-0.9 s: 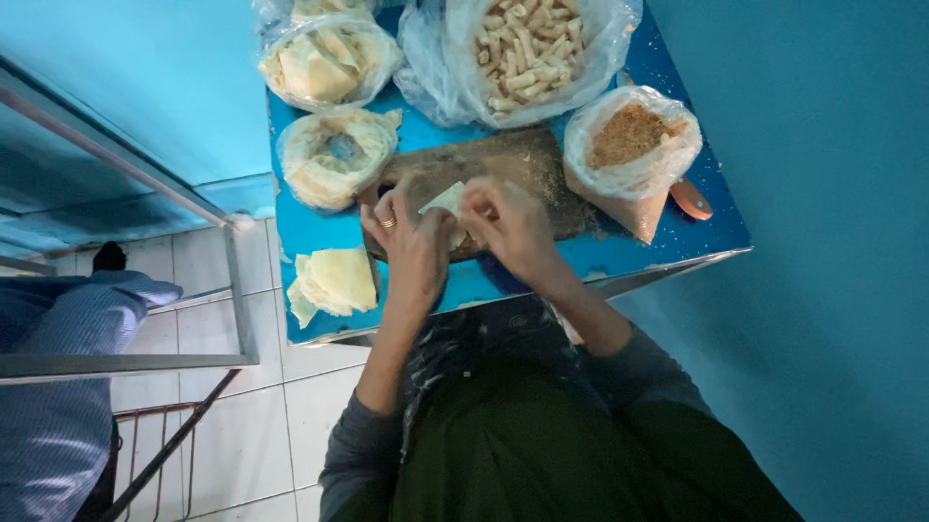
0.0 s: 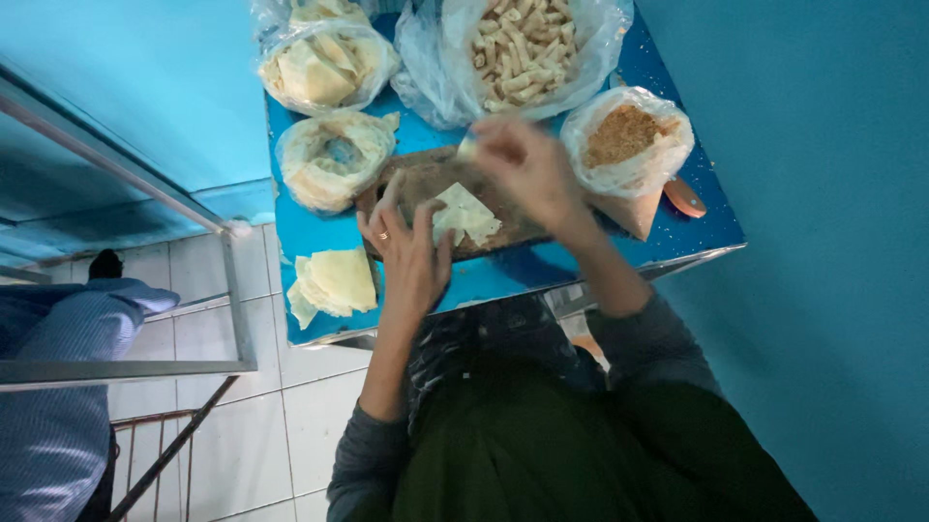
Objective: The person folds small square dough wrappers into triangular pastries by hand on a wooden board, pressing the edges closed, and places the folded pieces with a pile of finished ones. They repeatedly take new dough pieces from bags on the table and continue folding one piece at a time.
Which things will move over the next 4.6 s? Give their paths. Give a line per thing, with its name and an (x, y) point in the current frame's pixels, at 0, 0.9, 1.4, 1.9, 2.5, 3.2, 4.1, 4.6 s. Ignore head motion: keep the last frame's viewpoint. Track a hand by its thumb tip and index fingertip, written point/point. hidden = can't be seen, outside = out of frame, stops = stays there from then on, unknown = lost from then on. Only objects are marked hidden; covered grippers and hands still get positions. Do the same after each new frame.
pale square dough wrapper: (463, 215) (458, 218) (446, 214) (457, 216) (452, 215) (448, 211) (447, 205) (445, 205)
left hand: (450, 234)/(438, 206) (428, 242)/(418, 235) (433, 242)/(427, 240) (441, 240)/(434, 236) (444, 234)/(441, 218) (435, 253)/(439, 239) (443, 229)/(435, 225) (444, 232)/(439, 228)
right hand: (480, 156)/(483, 131) (596, 157)/(604, 135) (447, 228)/(456, 214) (493, 226)/(498, 195) (475, 230)/(478, 205) (460, 225)/(464, 217) (457, 236)/(457, 228) (453, 218)/(462, 202)

